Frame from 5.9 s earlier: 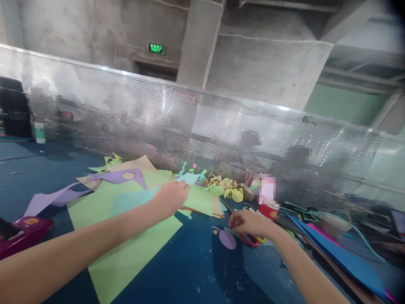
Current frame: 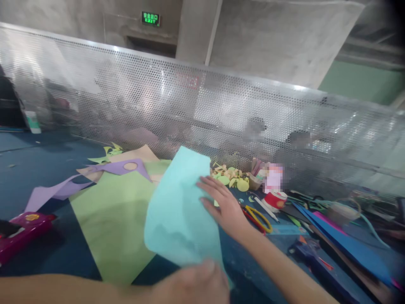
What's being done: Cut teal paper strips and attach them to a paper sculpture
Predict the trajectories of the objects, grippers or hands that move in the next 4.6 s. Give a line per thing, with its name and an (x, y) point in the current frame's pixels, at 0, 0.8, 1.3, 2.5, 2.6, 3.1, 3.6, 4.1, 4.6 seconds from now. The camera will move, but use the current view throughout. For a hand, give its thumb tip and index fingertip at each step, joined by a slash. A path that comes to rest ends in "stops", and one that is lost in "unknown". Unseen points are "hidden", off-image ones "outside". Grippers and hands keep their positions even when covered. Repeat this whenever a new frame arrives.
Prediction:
teal paper sheet: (182, 215) (177, 194) (182, 215) (161, 214) (160, 215) (163, 216) (166, 207) stops
left hand: (215, 281)/(218, 276) (199, 227)/(194, 223) (182, 205)/(187, 197) (171, 189)/(173, 188) (171, 189)/(174, 187) (184, 202)/(182, 202) (183, 231)/(183, 230) (169, 232)/(172, 230) (167, 229)/(166, 234)
right hand: (203, 202)/(196, 187) (206, 228)/(197, 225) (223, 210)/(215, 212) (200, 237)/(199, 223) (200, 242)/(196, 226) (201, 229)/(199, 231) (202, 226)/(204, 230) (201, 225)/(206, 231) (205, 224)/(211, 232)

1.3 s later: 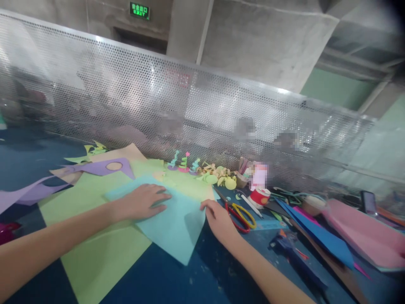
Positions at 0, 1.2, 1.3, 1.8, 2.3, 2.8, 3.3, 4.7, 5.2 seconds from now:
teal paper sheet: (166, 216) (143, 217) (142, 218) (145, 219) (148, 210) (148, 212) (148, 212) (156, 210) (148, 208)
left hand: (166, 207)/(172, 198) (155, 190)/(158, 188) (155, 189)/(159, 188) (167, 203)/(166, 203) (164, 233)/(166, 233) (149, 235)/(154, 233) (147, 233)/(147, 237) (142, 231)/(148, 229) (178, 232)/(178, 238)
right hand: (208, 210)/(200, 212) (183, 238)/(182, 224) (182, 243)/(180, 227) (184, 230)/(182, 232) (185, 227)/(187, 231) (185, 226)/(190, 231) (189, 225)/(195, 232) (191, 226)/(198, 230) (191, 227)/(197, 230)

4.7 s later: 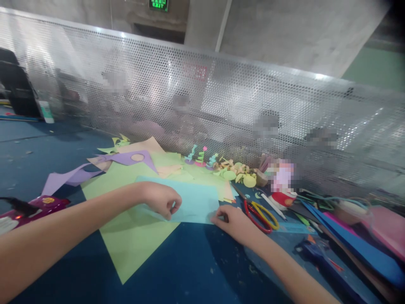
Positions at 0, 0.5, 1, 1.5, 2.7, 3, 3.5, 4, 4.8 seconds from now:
teal paper sheet: (179, 199) (172, 196) (171, 196) (171, 196) (173, 197) (173, 196) (173, 195) (220, 168) (212, 206)
left hand: (167, 217)/(172, 216) (201, 222)/(201, 228) (199, 224)/(206, 228) (199, 224)/(206, 229) (199, 225)/(205, 229) (199, 225)/(206, 228) (199, 225)/(207, 226) (194, 169)/(194, 174) (189, 177)/(195, 177)
right hand: (213, 218)/(219, 223) (212, 219)/(218, 223) (213, 219)/(221, 223) (216, 218)/(217, 218) (226, 202)/(226, 203) (221, 214)/(222, 219) (220, 224)/(221, 223) (256, 176)/(248, 170) (235, 197)/(229, 195)

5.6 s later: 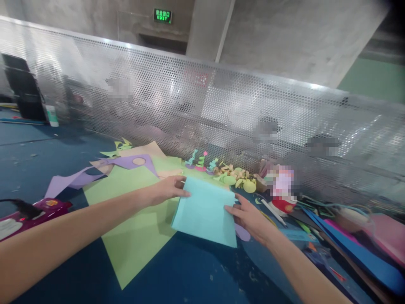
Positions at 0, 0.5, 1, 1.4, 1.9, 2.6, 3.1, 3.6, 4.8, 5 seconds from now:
teal paper sheet: (207, 211) (207, 212) (207, 211) (205, 217) (207, 217) (220, 257) (227, 257) (218, 246) (221, 200) (219, 196)
left hand: (192, 195)/(196, 184) (193, 194)/(194, 190) (194, 195)/(195, 186) (192, 184)/(190, 191) (193, 185)/(190, 190) (214, 201)/(203, 209) (224, 198)/(214, 206) (212, 191)/(207, 197) (204, 195)/(205, 195) (202, 191)/(201, 192)
right hand: (225, 206)/(225, 194) (225, 205)/(227, 193) (225, 205)/(227, 193) (223, 208)/(223, 194) (226, 202)/(224, 195) (228, 212)/(220, 210) (232, 205)/(230, 214) (231, 207)/(236, 220) (243, 192)/(234, 200) (236, 202)/(231, 199)

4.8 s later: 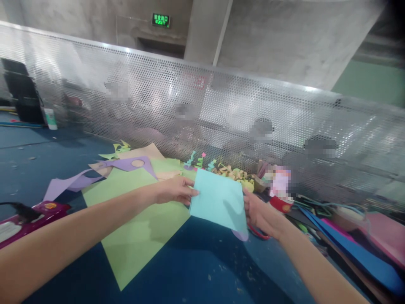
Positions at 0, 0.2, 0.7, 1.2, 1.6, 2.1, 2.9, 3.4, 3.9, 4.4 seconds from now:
teal paper sheet: (218, 200) (216, 196) (217, 196) (208, 234) (207, 242) (204, 245) (195, 258) (196, 257) (210, 247) (217, 240)
left hand: (201, 195)/(202, 195) (199, 192)/(199, 193) (198, 191)/(198, 193) (195, 183)/(194, 191) (202, 197)/(200, 203) (209, 199)/(204, 205) (210, 197)/(203, 204) (210, 196)/(199, 205) (209, 203)/(199, 209) (209, 201)/(196, 208)
right hand: (240, 192)/(231, 200) (233, 202)/(228, 199) (232, 201)/(227, 195) (227, 221)/(218, 215) (229, 228)/(218, 219) (228, 236)/(219, 229) (225, 249)/(216, 239) (227, 247)/(217, 238) (232, 235)/(222, 228) (239, 227)/(227, 218)

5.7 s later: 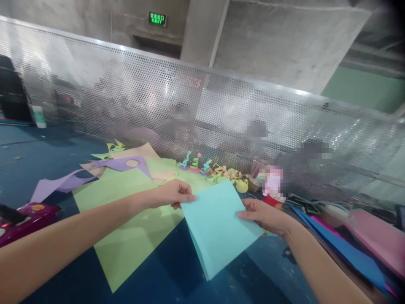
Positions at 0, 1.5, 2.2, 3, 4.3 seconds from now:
teal paper sheet: (220, 225) (207, 267) (213, 244) (209, 244) (223, 201)
left hand: (198, 197)/(189, 203) (210, 225)/(203, 229) (197, 203)/(192, 210) (194, 202)/(189, 207) (207, 218)/(213, 202)
right hand: (237, 217)/(229, 211) (213, 219)/(215, 220) (227, 201)/(227, 206) (232, 209)/(226, 212) (244, 186)/(243, 182)

